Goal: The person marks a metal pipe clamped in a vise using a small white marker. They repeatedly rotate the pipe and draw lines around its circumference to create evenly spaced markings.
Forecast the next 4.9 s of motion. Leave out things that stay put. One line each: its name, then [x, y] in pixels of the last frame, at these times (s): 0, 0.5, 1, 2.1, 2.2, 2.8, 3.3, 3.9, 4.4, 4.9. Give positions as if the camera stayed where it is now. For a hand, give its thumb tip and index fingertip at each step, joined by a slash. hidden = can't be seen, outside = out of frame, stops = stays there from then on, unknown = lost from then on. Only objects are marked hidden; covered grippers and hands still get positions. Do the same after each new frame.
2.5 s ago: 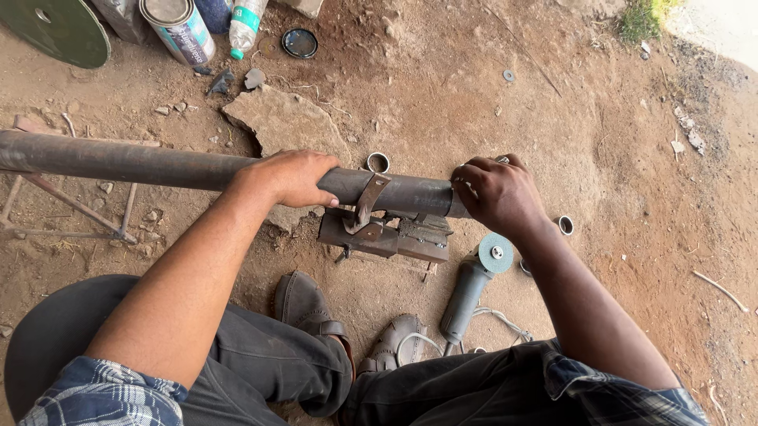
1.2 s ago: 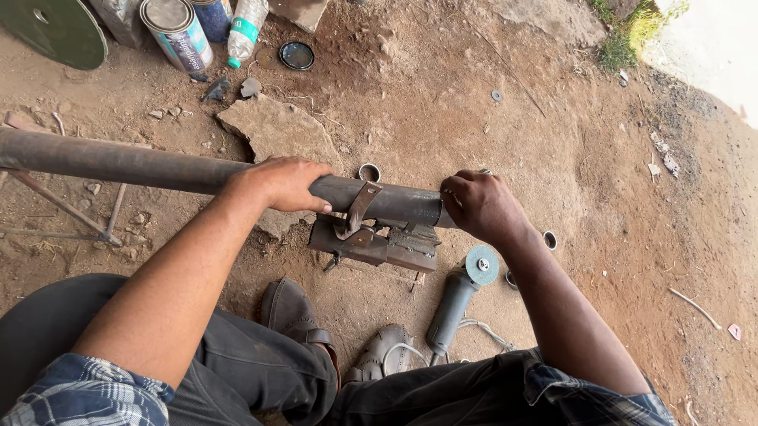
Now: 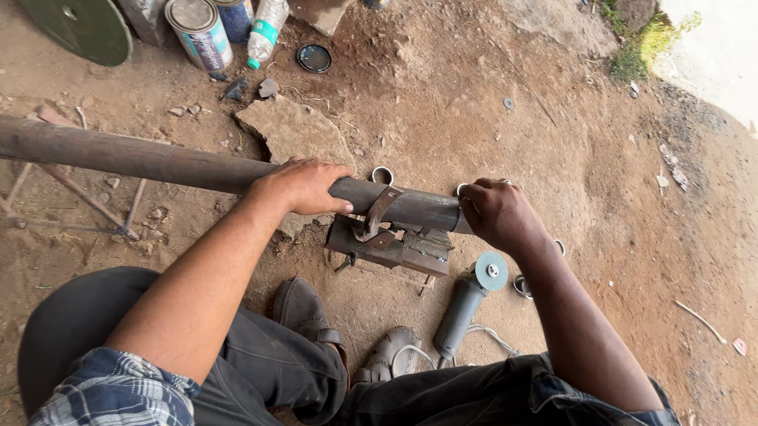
left hand: [350, 214]/[348, 176] [348, 214]/[347, 177] [345, 220]/[349, 174] [344, 213]/[347, 177] [342, 212]/[346, 178] [333, 211]/[335, 176] [339, 212]/[344, 171] [344, 216]/[348, 177] stops
right hand: [460, 199]/[458, 198] [461, 193]/[459, 194] [458, 191]/[459, 191] [456, 193]/[457, 196] [457, 195]/[457, 197] [444, 192]/[452, 202] [451, 190]/[454, 196] [453, 191]/[456, 196] [452, 190]/[454, 192] [463, 172]/[463, 173]

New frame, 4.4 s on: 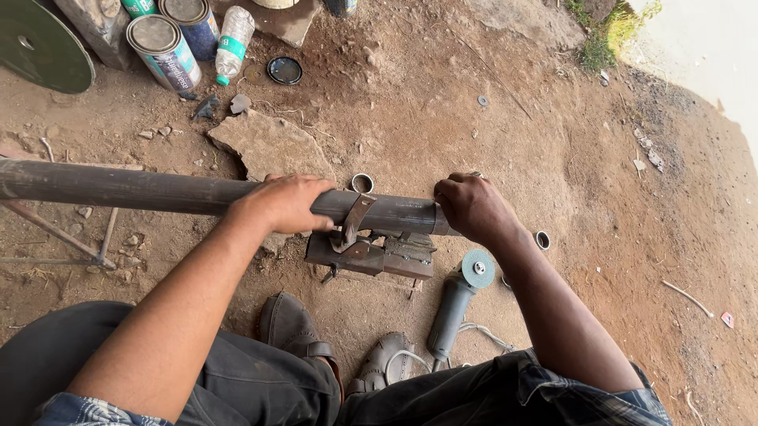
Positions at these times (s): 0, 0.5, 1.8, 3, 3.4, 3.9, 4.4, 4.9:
long grey metal pipe: [227, 198] [229, 198] [236, 198] [231, 203] [234, 206] [239, 216] [269, 217] [247, 206]
small white chalk marker: hidden hidden [308, 157] [306, 168] [309, 169] [313, 178] [260, 183] [312, 176]
left hand: [328, 232]/[332, 188] [327, 235]/[332, 188] [307, 163]/[301, 161] [301, 170]/[297, 176] [306, 174]/[300, 172] [307, 180]/[300, 176] [278, 179]/[268, 177] [303, 183]/[298, 177]
right hand: [435, 197]/[437, 198] [444, 179]/[444, 179] [470, 206]/[467, 174] [436, 238]/[438, 207] [439, 239]/[439, 210] [439, 242]/[435, 218] [411, 256]/[412, 217] [439, 247]/[438, 212]

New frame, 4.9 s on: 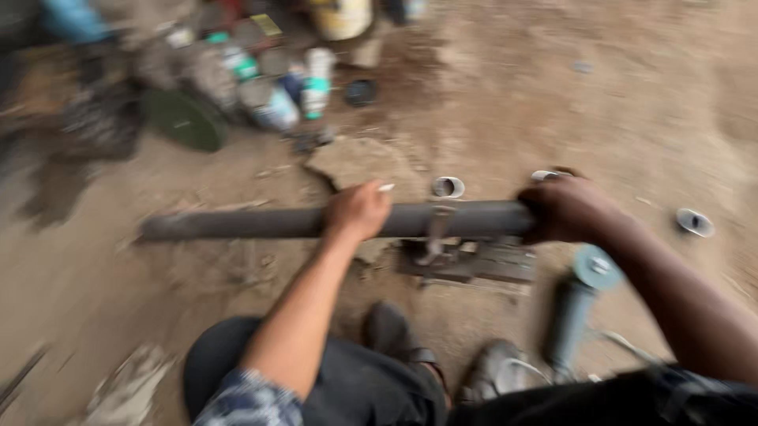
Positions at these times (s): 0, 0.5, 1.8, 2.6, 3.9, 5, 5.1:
long grey metal pipe: [332, 222] [327, 221] [312, 217] stops
right hand: [521, 247]/[517, 210] [524, 242]/[527, 207] [501, 238]/[490, 182] [507, 240]/[494, 183] [507, 236]/[502, 195] [503, 240]/[486, 180] [502, 242]/[484, 177]

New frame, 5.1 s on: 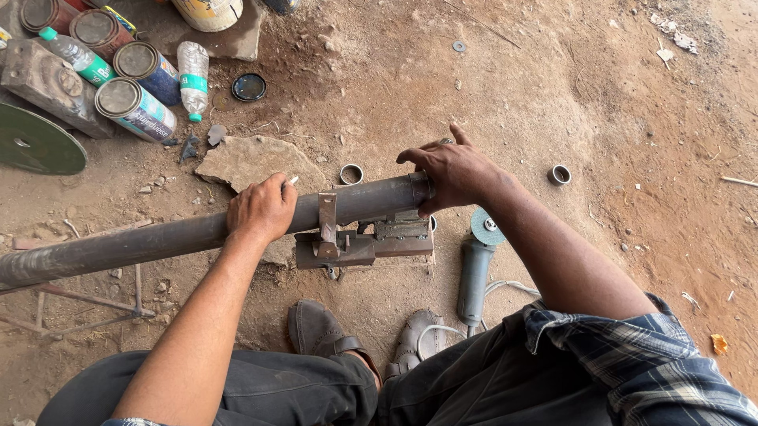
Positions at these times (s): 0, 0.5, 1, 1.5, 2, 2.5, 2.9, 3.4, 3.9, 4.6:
long grey metal pipe: [221, 228] [219, 230] [219, 230] [223, 230] [232, 230] [229, 230] [229, 231] [235, 231] [244, 231] [245, 233]
metal guide ring sleeve: [420, 189] [420, 191] [419, 191] [419, 191] [419, 192] [419, 192] [418, 193] [421, 194] [433, 190] [449, 191]
right hand: [422, 220]/[395, 159] [423, 215]/[411, 177] [423, 216]/[413, 179] [427, 196]/[412, 138] [420, 219]/[410, 178] [422, 216]/[413, 185] [421, 218]/[413, 187] [421, 219]/[412, 183] [428, 194]/[425, 137] [435, 179]/[424, 141]

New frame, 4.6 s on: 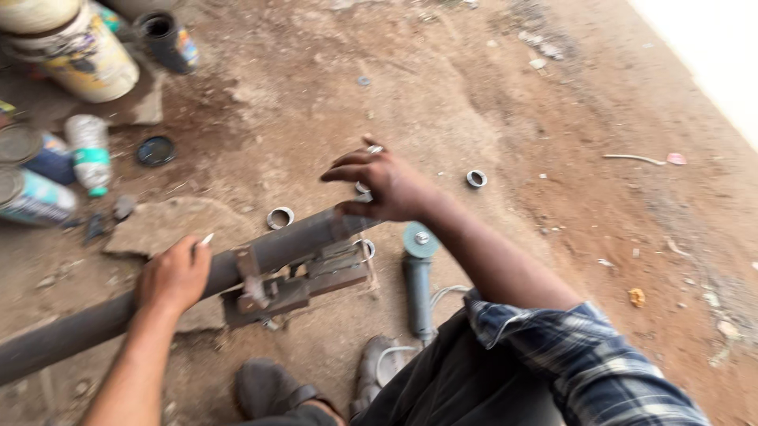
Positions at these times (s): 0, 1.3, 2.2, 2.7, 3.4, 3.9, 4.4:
long grey metal pipe: [133, 308] [341, 233] [139, 306] [140, 302] [143, 301] [146, 302] [148, 297]
small white chalk marker: [205, 240] [277, 258] [366, 175] [363, 182] [361, 184] [363, 184] [358, 191]
left hand: [203, 244]/[199, 242] [253, 265]/[263, 266] [221, 287]/[220, 233] [234, 296]/[227, 244] [241, 297]/[230, 249] [254, 295]/[241, 239] [254, 289]/[241, 238]
right hand: [342, 213]/[325, 178] [314, 264]/[306, 250] [370, 171]/[365, 167] [364, 181]/[361, 175] [364, 181]/[360, 175] [365, 183]/[358, 178] [358, 186]/[356, 183]

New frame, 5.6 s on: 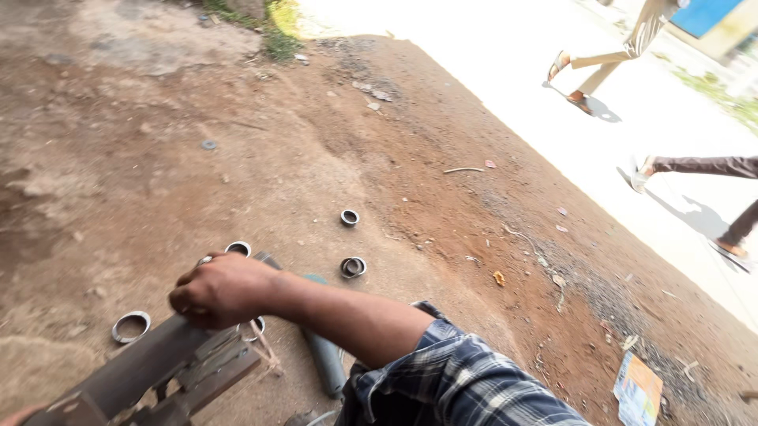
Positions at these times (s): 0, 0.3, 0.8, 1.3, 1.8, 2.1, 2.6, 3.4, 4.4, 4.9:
long grey metal pipe: [83, 402] [56, 414] outside outside outside outside outside outside outside outside
left hand: [165, 384]/[147, 341] [118, 423]/[97, 375] outside/[36, 399] outside/[37, 384] outside/[42, 384] outside/[49, 394] outside/[51, 391] outside/[53, 392] outside/[51, 391] outside/[45, 377]
right hand: [193, 321]/[188, 312] [205, 319]/[202, 311] [177, 313]/[186, 311] [187, 303]/[200, 305] [188, 304]/[195, 301] [185, 297]/[193, 297] [187, 299]/[193, 299] [187, 297]/[201, 301] [187, 299]/[191, 299] [177, 292]/[181, 290]

